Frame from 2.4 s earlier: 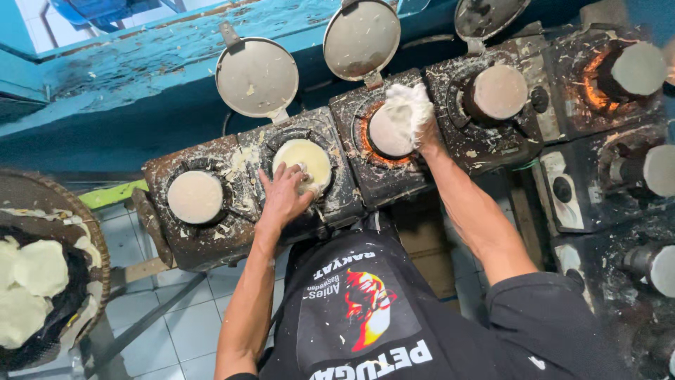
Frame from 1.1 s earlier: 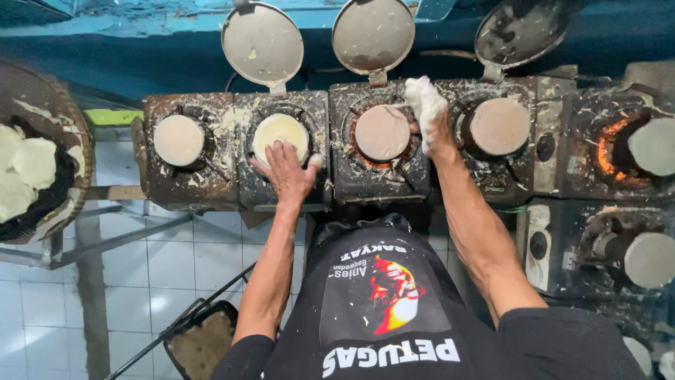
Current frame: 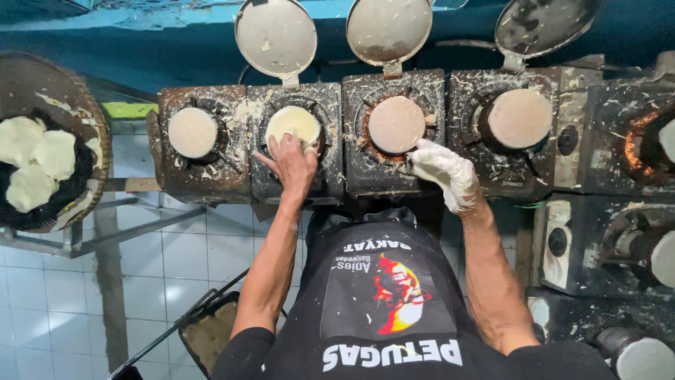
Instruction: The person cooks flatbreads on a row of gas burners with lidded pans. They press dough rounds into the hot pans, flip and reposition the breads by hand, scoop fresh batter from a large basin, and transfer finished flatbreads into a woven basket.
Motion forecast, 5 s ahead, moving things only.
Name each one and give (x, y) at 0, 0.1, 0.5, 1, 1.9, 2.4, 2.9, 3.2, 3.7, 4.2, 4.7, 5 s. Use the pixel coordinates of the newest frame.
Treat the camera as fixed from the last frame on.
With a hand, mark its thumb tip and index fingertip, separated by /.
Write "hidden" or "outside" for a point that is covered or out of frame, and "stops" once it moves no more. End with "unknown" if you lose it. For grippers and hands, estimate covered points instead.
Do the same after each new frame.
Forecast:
stack of thin pale flatbreads: (293, 128) (291, 122) (176, 86) (195, 128) (190, 132) (190, 132) (190, 132) (190, 132) (191, 130) (192, 130) stops
lump of sticky white dough: (443, 171) (436, 179) (399, 175) (301, 128) (317, 132) (311, 135) (374, 111) (357, 136) (338, 170) (287, 224) (239, 234) (270, 220)
left hand: (308, 155)/(297, 138) (285, 140)/(279, 131) (182, 120)/(175, 107) (203, 164)/(199, 145) (218, 175)/(218, 153) (284, 175)/(291, 152) (277, 178)/(275, 155) (272, 183)/(267, 165) (206, 165)/(198, 139) (218, 161)/(208, 138) (224, 142)/(214, 126) (194, 167)/(200, 145)
right hand: (449, 156)/(432, 152) (455, 157)/(430, 158) (404, 151)/(383, 146) (290, 149)/(286, 132) (307, 137)/(314, 118) (297, 130)/(309, 111) (367, 101)/(357, 91) (366, 124)/(352, 112) (350, 140)/(319, 145) (310, 210)/(291, 190) (247, 232)/(234, 214) (283, 213)/(271, 189)

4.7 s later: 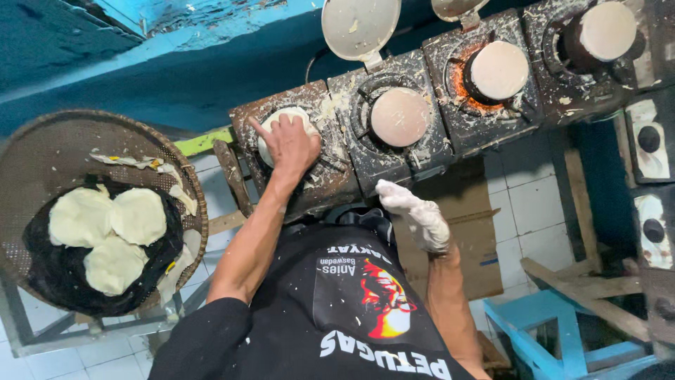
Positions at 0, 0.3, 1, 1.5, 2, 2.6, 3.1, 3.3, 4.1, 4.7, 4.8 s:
stack of thin pale flatbreads: (287, 133) (290, 138) (218, 140) (102, 217) (139, 211) (137, 215) (137, 215) (137, 215) (137, 215) hidden hidden
lump of sticky white dough: (416, 211) (428, 191) (373, 214) (319, 189) (327, 192) (312, 142) (313, 128) (280, 166) (321, 161) (501, 254) (533, 286)
left hand: (317, 140)/(300, 127) (292, 175)/(294, 150) (207, 160)/(202, 148) (79, 249)/(79, 229) (135, 236)/(122, 236) (182, 203)/(171, 191) (247, 170)/(277, 162) (248, 168)/(277, 163) (245, 190)/(267, 178) (399, 227)/(404, 220) (430, 238)/(436, 232)
right hand: (430, 204)/(396, 195) (447, 177)/(414, 161) (391, 184)/(362, 182) (324, 161)/(298, 163) (327, 175)/(311, 172) (298, 137)/(297, 125) (291, 145)/(297, 123) (271, 165)/(270, 140) (328, 145)/(307, 145) (521, 235)/(491, 227) (553, 273)/(528, 253)

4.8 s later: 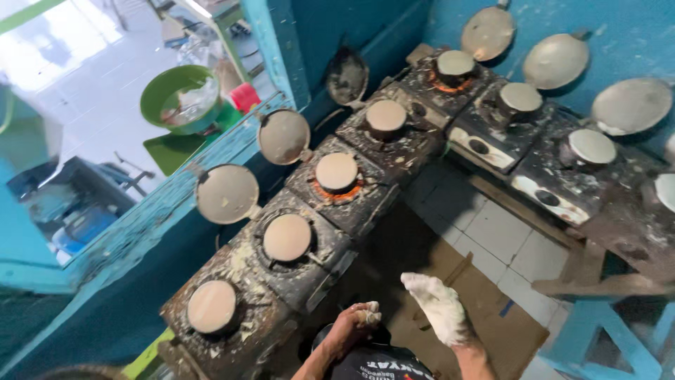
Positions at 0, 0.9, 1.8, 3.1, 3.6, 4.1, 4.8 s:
lump of sticky white dough: (437, 303) outside hidden outside outside outside outside
stack of thin pale flatbreads: (667, 191) (667, 191) (667, 191) (667, 191) (667, 191) (667, 191) outside
left hand: (369, 315)/(376, 307) (585, 283)/(590, 288) outside outside outside outside outside
right hand: (438, 282)/(417, 278) outside outside outside outside outside outside

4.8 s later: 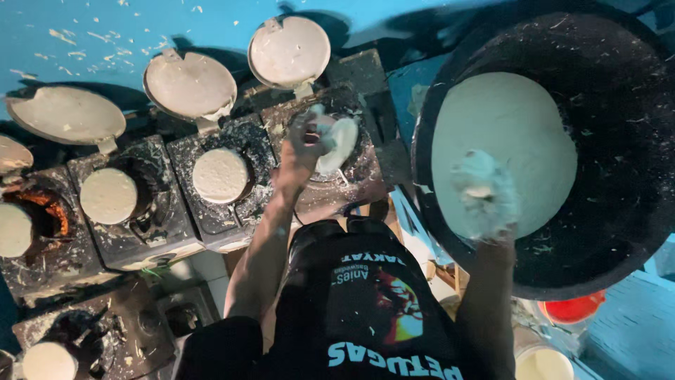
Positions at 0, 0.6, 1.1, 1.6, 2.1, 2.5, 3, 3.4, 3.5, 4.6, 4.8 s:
lump of sticky white dough: (483, 193) (324, 127) (307, 140) (310, 142) (383, 87) (383, 138) (374, 171) (373, 171) (377, 185) (368, 213) (350, 224)
stack of thin pale flatbreads: (336, 145) (224, 176) (221, 177) (215, 177) (217, 175) (216, 178) (215, 178) (213, 172) (215, 175) (224, 175) (232, 170)
left hand: (328, 144)/(311, 113) (202, 184)/(182, 170) (214, 196)/(197, 184) (228, 202)/(219, 188) (247, 174)/(228, 159) (256, 176)/(218, 154) (253, 174)/(211, 155) (245, 169)/(194, 157) (246, 173)/(204, 152) (221, 206)/(223, 183) (228, 193)/(227, 174)
right hand: (502, 186)/(485, 174) (308, 144)/(305, 142) (297, 153)/(299, 147) (288, 158)/(292, 148) (378, 85)/(360, 88) (400, 111)/(363, 117) (389, 134)/(358, 153) (394, 145)/(358, 151) (391, 156)/(356, 164) (391, 194)/(354, 181) (347, 220)/(337, 197)

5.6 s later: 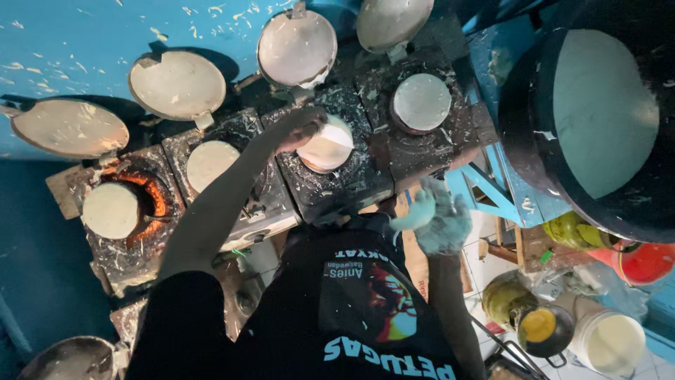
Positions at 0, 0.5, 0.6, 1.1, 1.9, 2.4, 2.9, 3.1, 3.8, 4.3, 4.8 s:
lump of sticky white dough: (435, 216) (415, 217) (411, 215) (403, 194) (325, 144) (331, 143) (335, 147) (324, 134) (377, 110) (378, 134) (348, 129)
stack of thin pale flatbreads: (327, 139) (326, 142) (327, 141) (300, 103) (210, 168) (212, 169) (212, 166) (210, 167) (209, 168) (207, 168) (117, 240)
left hand: (315, 132)/(325, 127) (324, 176)/(329, 154) (329, 172)/(332, 151) (270, 134)/(279, 101) (210, 191)/(209, 176) (210, 197)/(205, 172) (230, 177)/(214, 162) (229, 161)/(211, 156) (241, 148)/(200, 152) (242, 154)/(198, 160) (118, 259)/(105, 253)
right hand: (463, 203)/(436, 190) (434, 205)/(410, 190) (428, 214)/(411, 193) (425, 172)/(399, 168) (314, 164)/(309, 152) (332, 161)/(320, 149) (322, 155)/(315, 146) (320, 146)/(315, 136) (376, 103)/(363, 98) (382, 108)/(362, 114) (337, 106)/(318, 117)

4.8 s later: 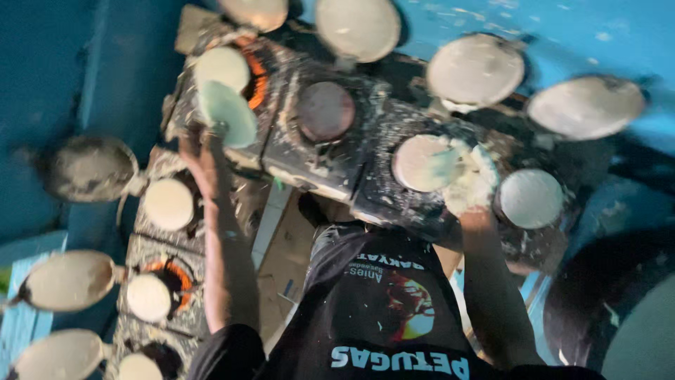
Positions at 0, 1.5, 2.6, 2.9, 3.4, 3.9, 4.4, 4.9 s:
lump of sticky white dough: (464, 175) hidden (401, 101) (378, 112) (308, 96) (222, 68) (220, 60) (230, 50)
stack of thin pale flatbreads: (227, 113) (170, 206) (159, 205) stops
thin round flatbread: (221, 69) (221, 69) (225, 71) (218, 67) (185, 76) (161, 203) (173, 206) (165, 204)
left hand: (216, 127)/(210, 115) (181, 225)/(167, 207) (250, 84)/(217, 44) (232, 69)/(204, 43) (171, 78)/(168, 63) (170, 214)/(160, 199) (190, 229)/(180, 213) (185, 218)/(169, 207)

